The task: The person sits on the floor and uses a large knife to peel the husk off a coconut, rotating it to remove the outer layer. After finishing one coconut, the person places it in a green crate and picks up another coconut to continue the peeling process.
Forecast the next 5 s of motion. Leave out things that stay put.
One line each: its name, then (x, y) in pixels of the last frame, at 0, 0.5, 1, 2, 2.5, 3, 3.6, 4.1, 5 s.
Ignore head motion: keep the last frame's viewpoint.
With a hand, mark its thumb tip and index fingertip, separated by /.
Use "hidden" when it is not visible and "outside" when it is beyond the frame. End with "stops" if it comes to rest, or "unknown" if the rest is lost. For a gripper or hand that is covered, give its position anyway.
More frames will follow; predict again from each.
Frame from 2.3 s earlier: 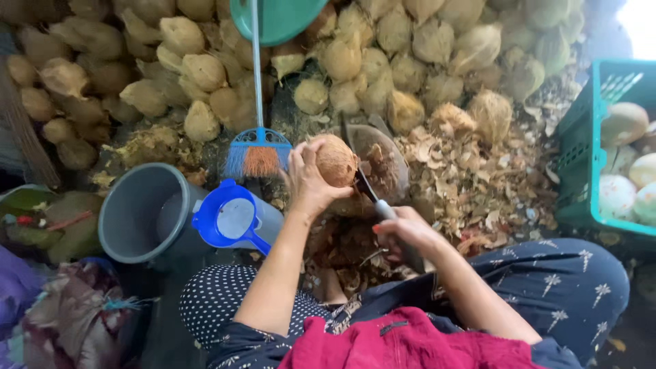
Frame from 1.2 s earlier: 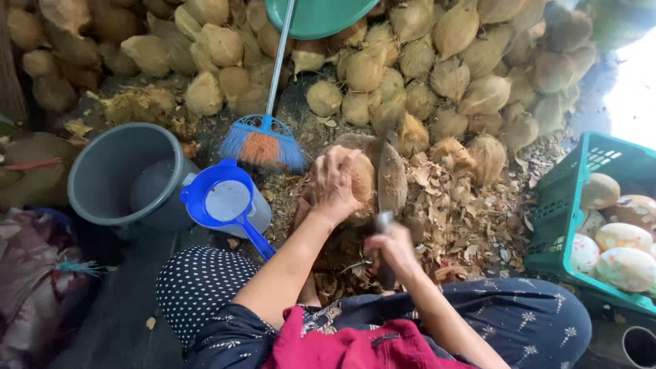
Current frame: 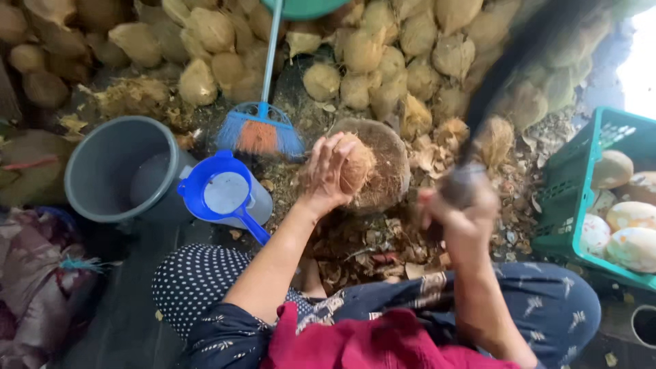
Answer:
large curved knife: (477, 128) (401, 180) (397, 182) (394, 178) (384, 194) (512, 160) (384, 191) (501, 161) (380, 195)
left hand: (356, 181)/(353, 145) (362, 195)/(350, 138) (352, 193)/(344, 147) (360, 188)/(343, 136) (355, 189)/(348, 133) (354, 184)/(359, 145) (360, 183)/(364, 155) (363, 187)/(344, 134) (353, 192)/(352, 143)
right hand: (423, 189)/(438, 185) (385, 225)/(393, 217) (379, 228)/(387, 224) (381, 222)/(385, 213) (370, 235)/(374, 230) (422, 192)/(423, 200) (372, 231)/(375, 230) (412, 202)/(421, 204) (372, 236)/(374, 233)

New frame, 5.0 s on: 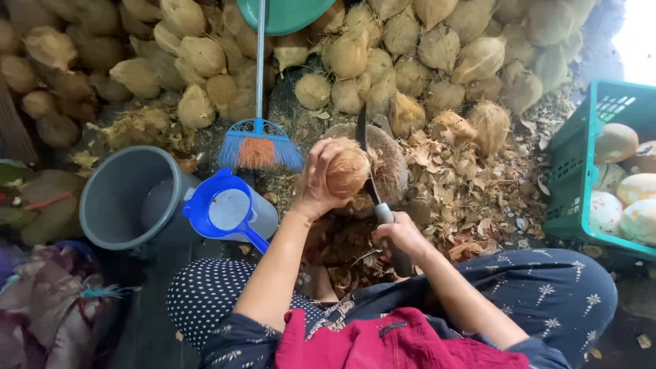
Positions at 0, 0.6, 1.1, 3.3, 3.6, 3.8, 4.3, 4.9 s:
brown fibrous coconut: (344, 168) (350, 170) (330, 172) (330, 175) (329, 176) (331, 176) (336, 172) (338, 176)
large curved knife: (375, 196) (414, 173) (377, 197) (374, 165) (374, 165) (374, 165) (387, 156) (377, 207)
left hand: (352, 195)/(343, 148) (358, 195)/(348, 150) (335, 191)/(316, 140) (347, 190)/(316, 153) (347, 192)/(315, 154) (349, 192)/(317, 153) (356, 187)/(320, 148) (351, 204)/(326, 150)
right hand: (374, 237)/(376, 234) (383, 213)/(396, 215) (370, 238)/(377, 233) (440, 127)/(447, 119) (251, 56)/(254, 29) (273, 122)/(266, 93) (407, 204)/(399, 160) (376, 247)/(374, 232)

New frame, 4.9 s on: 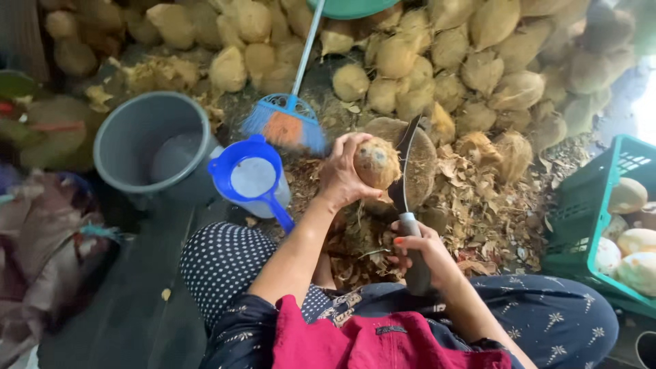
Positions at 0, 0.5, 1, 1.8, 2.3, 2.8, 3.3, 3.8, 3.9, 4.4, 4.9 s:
brown fibrous coconut: (374, 164) (384, 166) (383, 156) (390, 157) (390, 155) (390, 155) (388, 154) (384, 155) stops
large curved knife: (403, 203) (444, 169) (414, 195) (448, 163) (510, 162) (477, 167) (419, 194) (413, 181) (424, 185) (432, 174) (431, 177)
left hand: (381, 194)/(369, 136) (388, 195)/(389, 131) (393, 187)/(379, 126) (386, 189)/(390, 136) (387, 184)/(389, 132) stops
right hand: (394, 241)/(393, 226) (422, 230)/(433, 212) (400, 238)/(407, 232) (412, 228)/(426, 221) (423, 216)/(434, 219) (416, 215)/(426, 217) (403, 214)/(411, 214) (398, 224)/(405, 220) (404, 225)/(411, 219) (409, 223)/(418, 213) (404, 227)/(413, 221)

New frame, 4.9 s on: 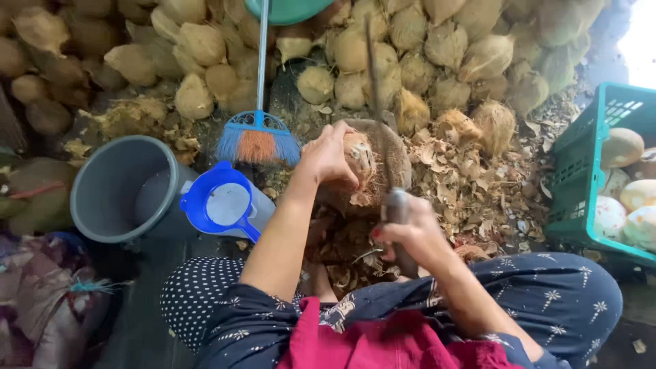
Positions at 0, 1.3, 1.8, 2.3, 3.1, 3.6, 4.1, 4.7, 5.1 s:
brown fibrous coconut: (353, 159) (344, 151) (349, 150) (349, 155) (334, 159) (336, 162) (335, 158) (335, 161) (346, 160)
large curved knife: (391, 174) (391, 162) (377, 168) (377, 178) (387, 163) (366, 182) (379, 164) (383, 179) (378, 185)
left hand: (356, 183)/(351, 130) (356, 184)/(341, 130) (362, 185)/(348, 130) (361, 184)/(347, 132) (344, 191)/(329, 134) (354, 192)/(329, 134) (350, 190)/(327, 137) (349, 192)/(330, 138) (360, 191)/(340, 138)
right hand: (373, 231)/(381, 223) (375, 222)/(384, 214) (371, 226)/(378, 217) (368, 224)/(376, 215) (364, 217)/(375, 212) (359, 230)/(365, 219) (369, 225)/(375, 215) (358, 218)/(369, 222) (368, 226)/(376, 220)

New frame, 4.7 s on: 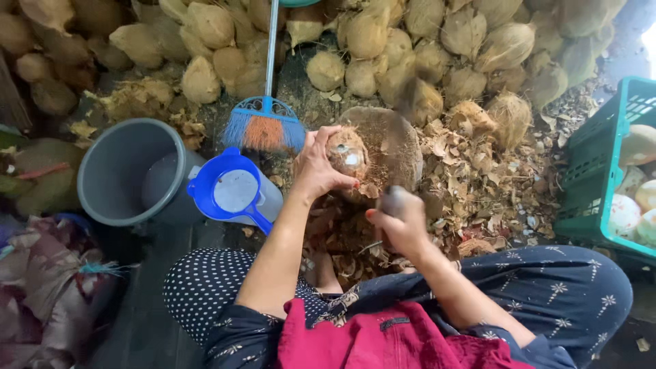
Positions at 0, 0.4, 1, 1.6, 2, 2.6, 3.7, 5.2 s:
brown fibrous coconut: (344, 155) (356, 154) (357, 152) (362, 154) stops
large curved knife: (394, 174) (388, 180) (399, 168) (402, 178) (393, 177) (405, 162) (401, 181) (428, 155)
left hand: (358, 187)/(341, 132) (369, 185)/(351, 131) (375, 181)/(353, 129) (384, 184)/(360, 125) (382, 177)/(362, 126) (378, 177)/(356, 127) (380, 180)/(357, 124) (380, 181)/(365, 122)
right hand: (366, 213)/(378, 217) (376, 222)/(384, 216) (387, 217)/(394, 209) (390, 214)/(399, 212) (384, 219)/(389, 216) (388, 212)/(393, 209) (388, 212)/(397, 212) (392, 201)/(403, 199)

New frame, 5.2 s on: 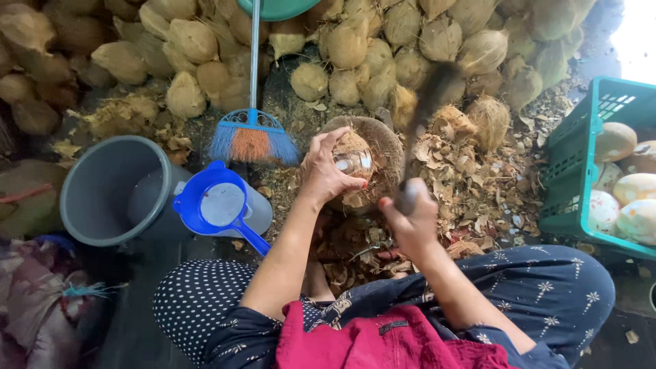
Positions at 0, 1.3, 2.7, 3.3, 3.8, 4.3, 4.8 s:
large curved knife: (410, 159) (405, 143) (434, 144) (380, 187) (381, 187) (381, 177) (381, 181)
right hand: (378, 205)/(389, 203) (382, 205)/(391, 201) (384, 203)/(395, 203) (371, 217)/(376, 220) (373, 227)/(378, 222) (368, 219)/(376, 214) (369, 219)/(377, 220)

